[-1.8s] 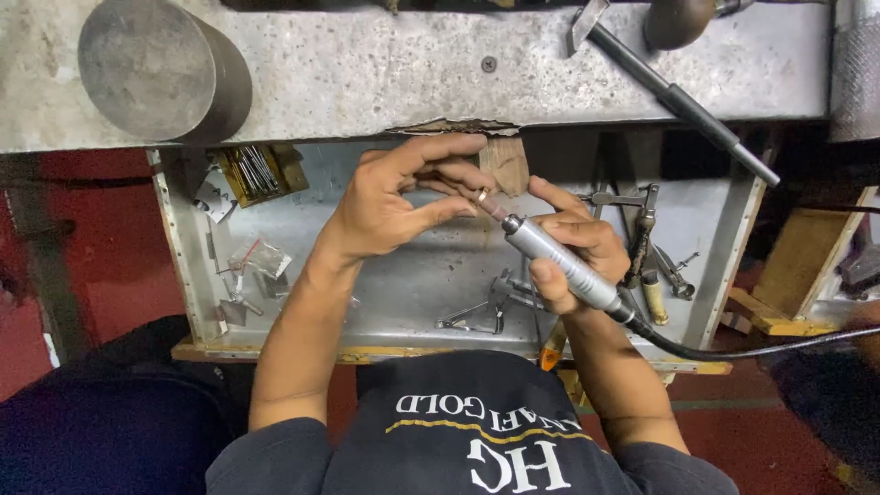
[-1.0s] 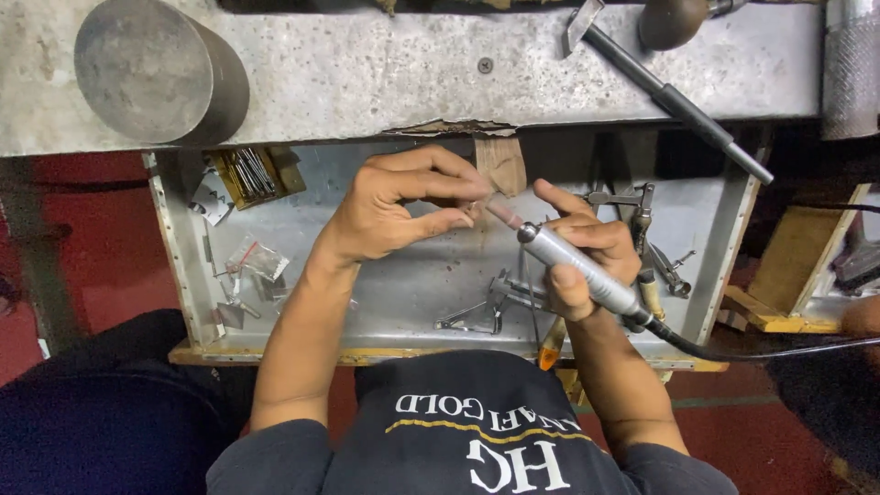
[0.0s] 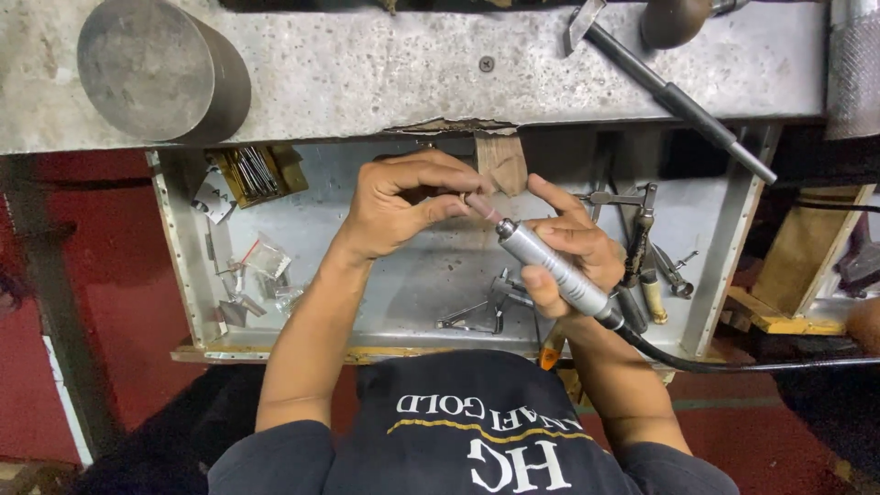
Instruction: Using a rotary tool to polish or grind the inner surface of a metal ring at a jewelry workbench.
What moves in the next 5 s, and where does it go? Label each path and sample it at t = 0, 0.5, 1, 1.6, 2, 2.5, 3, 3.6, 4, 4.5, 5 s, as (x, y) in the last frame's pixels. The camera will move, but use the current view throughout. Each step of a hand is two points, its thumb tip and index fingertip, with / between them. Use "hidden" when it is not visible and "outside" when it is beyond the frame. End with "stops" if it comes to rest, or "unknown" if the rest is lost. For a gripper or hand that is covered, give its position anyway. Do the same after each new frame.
silver rotary tool handpiece: (553, 268) (571, 271) (558, 271) (570, 272) (575, 267) (548, 268) (568, 264) (564, 263) (564, 262) (556, 261) (555, 262)
right hand: (528, 269)/(547, 236) (557, 272)/(570, 237) (534, 272)/(550, 240) (554, 271)/(568, 240) (562, 265)/(575, 232) (523, 271)/(543, 236) (551, 265)/(569, 230) (545, 268)/(568, 227) (546, 264)/(565, 230) (536, 263)/(557, 227) (535, 264)/(554, 229)

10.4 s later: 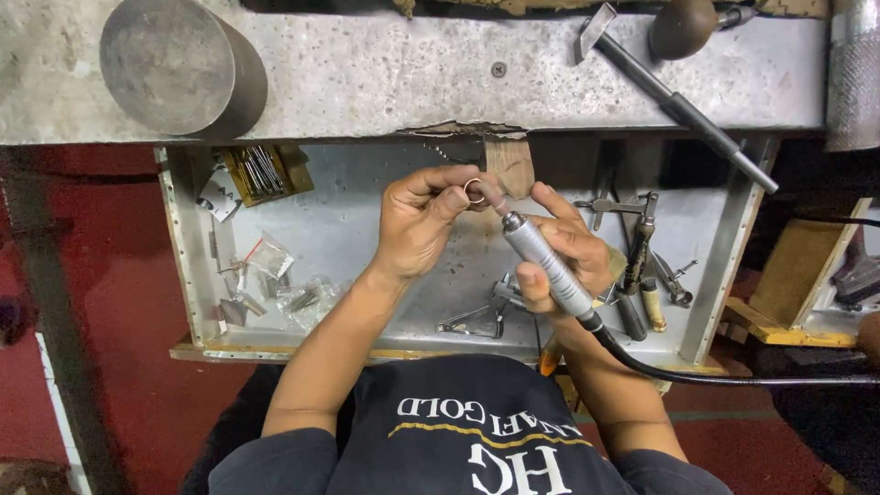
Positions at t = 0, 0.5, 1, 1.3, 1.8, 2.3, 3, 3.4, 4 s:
silver rotary tool handpiece: (547, 265) (548, 273) (568, 268) (564, 271) (572, 271) (567, 271) stops
left hand: (459, 198)/(472, 175) (460, 197)/(474, 174) (455, 209)/(460, 183) (451, 209)/(453, 179) (468, 207)/(472, 186) (467, 208)/(472, 188) stops
right hand: (524, 271)/(550, 229) (525, 277)/(543, 232) (547, 273)/(566, 235) (542, 273)/(559, 237) (559, 266)/(569, 237) (550, 268)/(564, 240) (540, 274)/(556, 243) (547, 274)/(563, 244) (539, 278)/(558, 245)

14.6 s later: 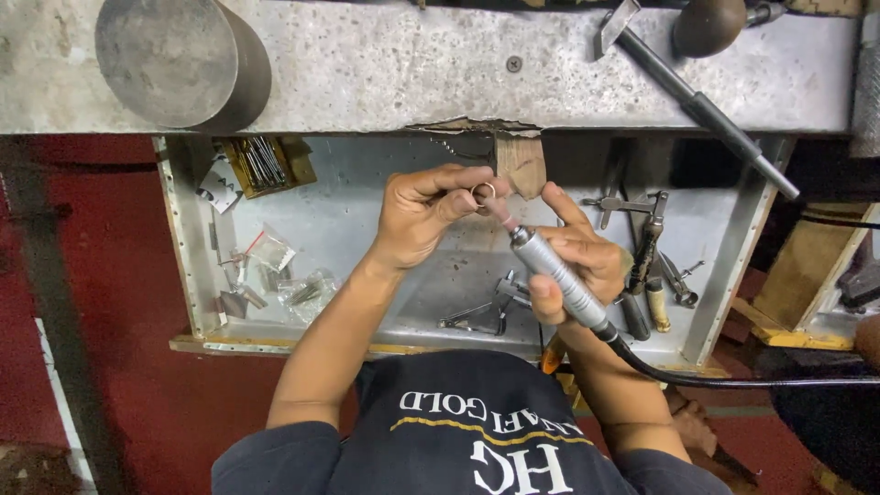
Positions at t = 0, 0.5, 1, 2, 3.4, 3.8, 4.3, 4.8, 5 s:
silver rotary tool handpiece: (558, 278) (557, 272) (551, 280) (559, 273) (561, 280) (562, 282) (562, 278) (564, 275) (586, 280)
left hand: (470, 201)/(485, 174) (468, 203)/(484, 176) (469, 202)/(488, 175) (470, 209)/(475, 190) (475, 212)/(479, 195) (474, 214)/(479, 199) (473, 213)/(480, 193) (479, 208)/(493, 186) (481, 210)/(491, 167)
right hand: (537, 278)/(562, 242) (532, 275)/(561, 238) (525, 283)/(539, 238) (533, 274)/(565, 238) (542, 281)/(564, 245) (540, 283)/(563, 248) (540, 281)/(560, 242) (539, 275)/(563, 240) (572, 278)/(589, 241)

